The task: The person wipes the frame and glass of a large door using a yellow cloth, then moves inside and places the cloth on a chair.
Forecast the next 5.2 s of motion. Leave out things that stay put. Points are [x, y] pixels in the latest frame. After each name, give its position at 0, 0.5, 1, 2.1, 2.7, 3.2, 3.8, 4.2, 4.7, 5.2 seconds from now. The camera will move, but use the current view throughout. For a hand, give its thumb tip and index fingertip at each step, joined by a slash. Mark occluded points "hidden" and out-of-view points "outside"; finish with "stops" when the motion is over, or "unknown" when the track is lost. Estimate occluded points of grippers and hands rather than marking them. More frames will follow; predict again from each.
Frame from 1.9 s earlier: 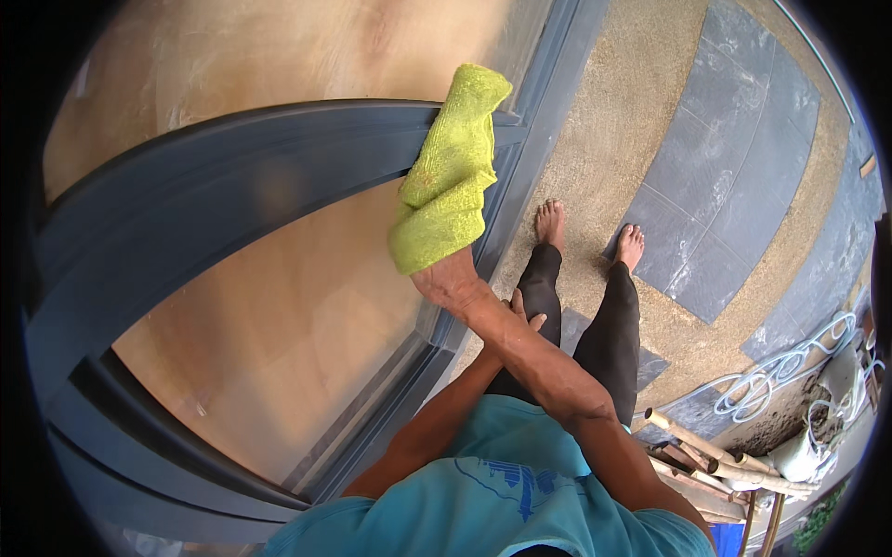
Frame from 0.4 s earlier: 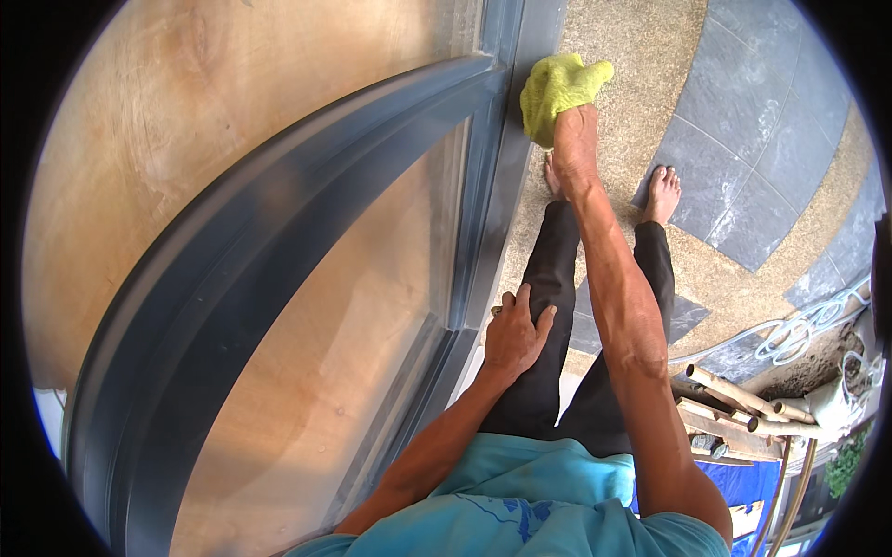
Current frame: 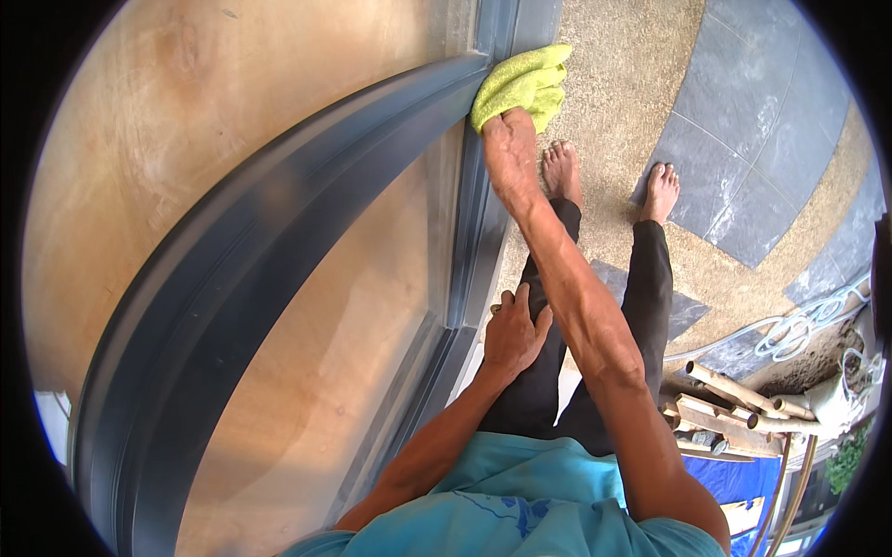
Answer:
yellow cloth: [520, 85] [530, 63] [493, 31] [523, 38] [470, 52] [204, 237] [599, 145] [548, 110] [549, 177] [535, 90]
right hand: [487, 117]/[483, 116] [505, 103]/[502, 105] [465, 68]/[457, 74] [502, 61]/[506, 66] [458, 99]/[459, 101] [219, 421]/[205, 397] [602, 137]/[587, 135] [525, 159]/[522, 153] [579, 158]/[554, 154] [509, 140]/[512, 133]

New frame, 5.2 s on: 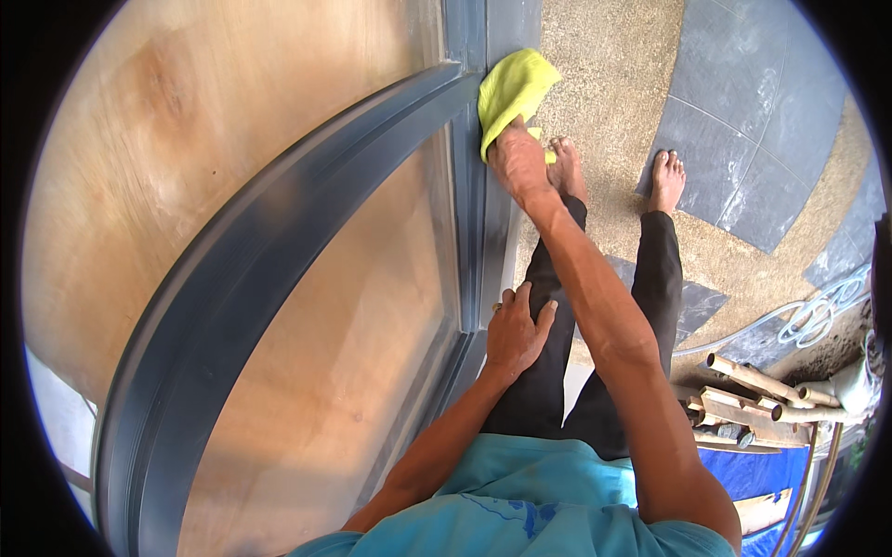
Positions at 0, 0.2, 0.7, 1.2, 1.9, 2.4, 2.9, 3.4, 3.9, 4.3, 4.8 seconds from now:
yellow cloth: [514, 93] [499, 178] outside [473, 15] outside [483, 47] [302, 216] [518, 115] [480, 127] [489, 181] [499, 101]
right hand: [495, 147]/[497, 140] [497, 201]/[496, 203] outside/[506, 11] [469, 64]/[452, 40] [444, 19]/[447, 11] [471, 84]/[466, 73] [327, 253]/[287, 230] [510, 145]/[509, 136] [466, 150]/[459, 140] [482, 202]/[478, 198] [475, 139]/[476, 134]

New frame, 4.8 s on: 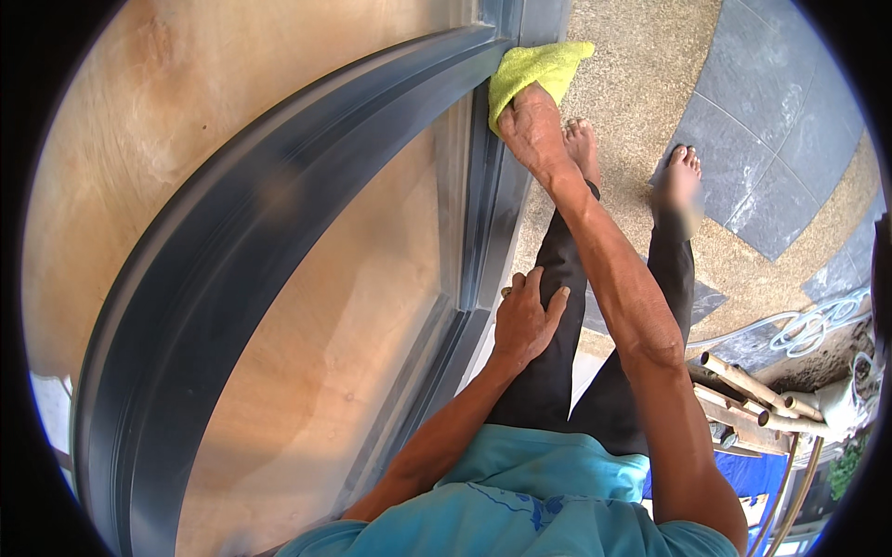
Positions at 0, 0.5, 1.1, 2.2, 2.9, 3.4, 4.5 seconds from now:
yellow cloth: [534, 72] [501, 173] [572, 150] outside [537, 149] [543, 87] [599, 158]
right hand: [504, 109]/[505, 104] [511, 209]/[506, 205] [570, 148]/[564, 139] outside [524, 143]/[523, 133] [521, 95]/[535, 91] [591, 182]/[588, 163]

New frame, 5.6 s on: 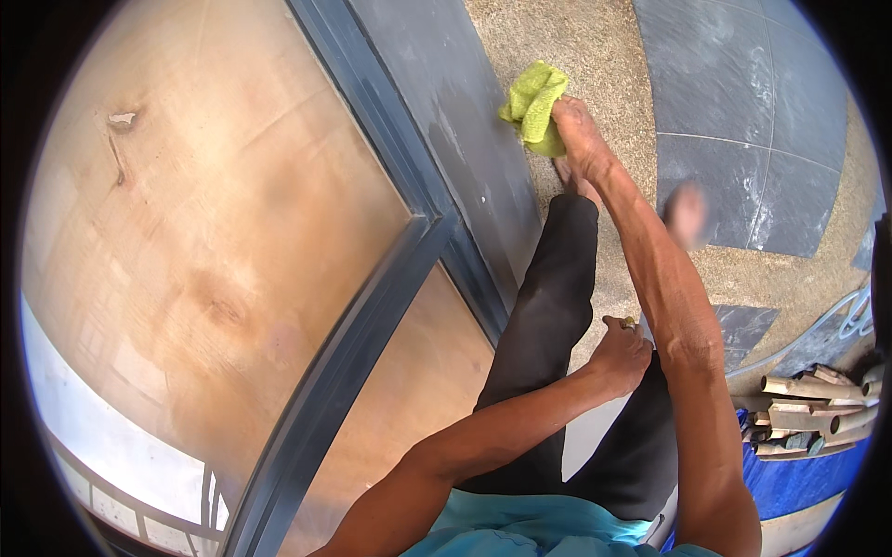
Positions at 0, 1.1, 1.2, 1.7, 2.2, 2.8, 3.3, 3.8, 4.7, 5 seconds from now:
yellow cloth: [537, 104] [454, 47] [485, 77] [487, 76] [503, 95] [531, 135] [531, 176] [527, 183] [480, 135] [434, 79]
left hand: [633, 367]/[633, 350] [679, 333]/[677, 327] [678, 337]/[679, 328] [680, 350]/[684, 334] [672, 355]/[679, 341] [678, 366]/[688, 356] [677, 381]/[689, 369] [682, 354]/[690, 347] [681, 340]/[686, 337] [682, 347]/[688, 339]
right hand: [545, 101]/[533, 114] [447, 69]/[447, 68] [480, 102]/[481, 98] [485, 106]/[483, 105] [527, 116]/[531, 108] [546, 164]/[557, 145] [524, 178]/[523, 181] [506, 194]/[508, 195] [463, 199]/[466, 169] [435, 132]/[432, 102]

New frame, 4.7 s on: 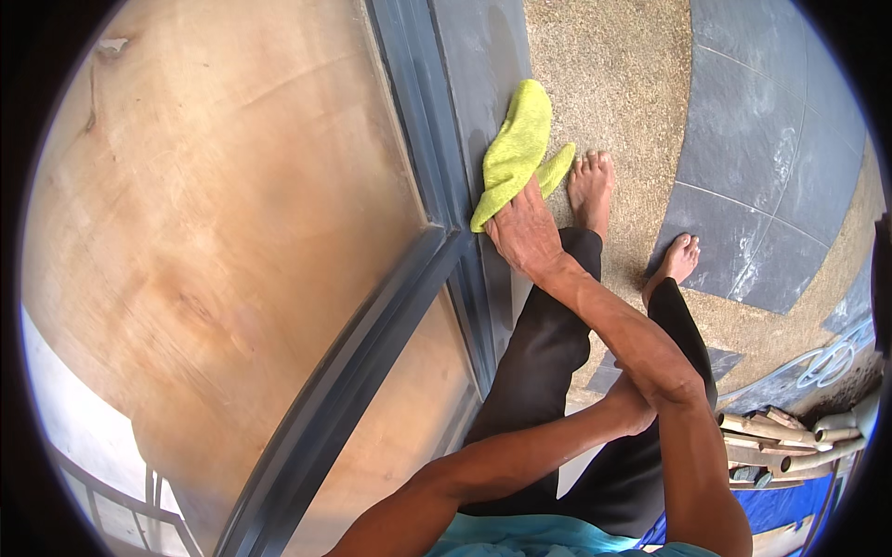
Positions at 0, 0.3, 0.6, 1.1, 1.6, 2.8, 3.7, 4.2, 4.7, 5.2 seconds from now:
yellow cloth: [517, 150] [488, 78] [470, 37] [485, 70] [475, 19] [707, 52] outside outside outside outside
left hand: [671, 385]/[675, 381] [663, 386]/[669, 379] [648, 400]/[647, 387] [653, 393]/[649, 384] [673, 390]/[675, 375] [664, 286]/[666, 276] [742, 289]/[725, 269] [719, 297]/[716, 277] [708, 302]/[705, 290] [741, 289]/[745, 277]
right hand: [484, 214]/[494, 182] [473, 137]/[478, 103] [472, 88]/[469, 56] [497, 118]/[486, 90] [473, 73]/[468, 44] [729, 40]/[698, 10] outside outside [467, 14]/outside outside

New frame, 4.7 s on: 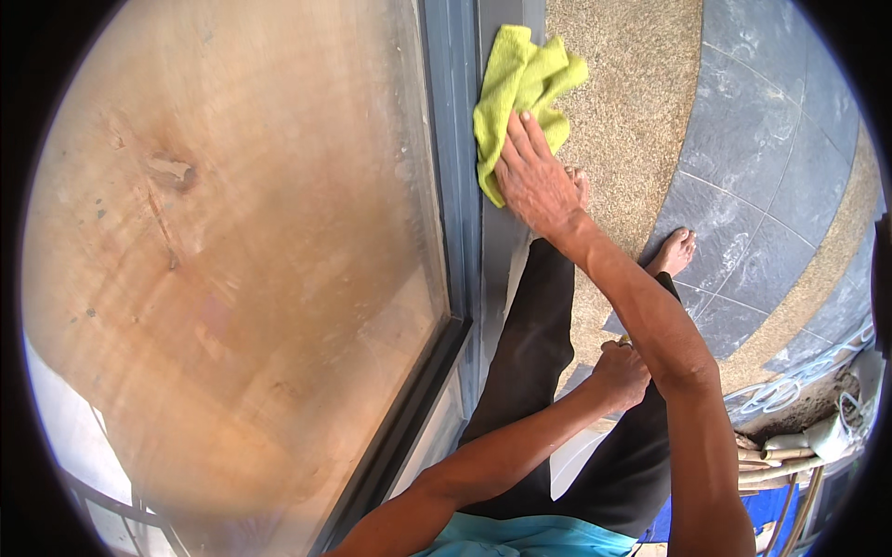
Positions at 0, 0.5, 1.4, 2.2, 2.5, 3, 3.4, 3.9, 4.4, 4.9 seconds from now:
yellow cloth: [519, 95] [517, 66] [505, 89] [509, 26] [536, 142] [550, 66] [534, 163] [557, 156] [553, 183] [545, 195]
left hand: [636, 382]/[635, 374] [659, 377]/[665, 368] [666, 373]/[673, 364] [656, 374]/[661, 363] [653, 373]/[658, 365] [655, 357]/[665, 360] [652, 378]/[654, 378] [612, 385]/[605, 388] [645, 299]/[661, 274] [653, 310]/[668, 280]
right hand: [511, 164]/[500, 129] [471, 123]/[468, 85] [480, 153]/[474, 127] [478, 88]/[471, 68] [542, 175]/[535, 166] [502, 105]/[513, 84] [522, 163]/[526, 165] [550, 147]/[546, 147] [541, 182]/[542, 173] [499, 233]/[525, 195]

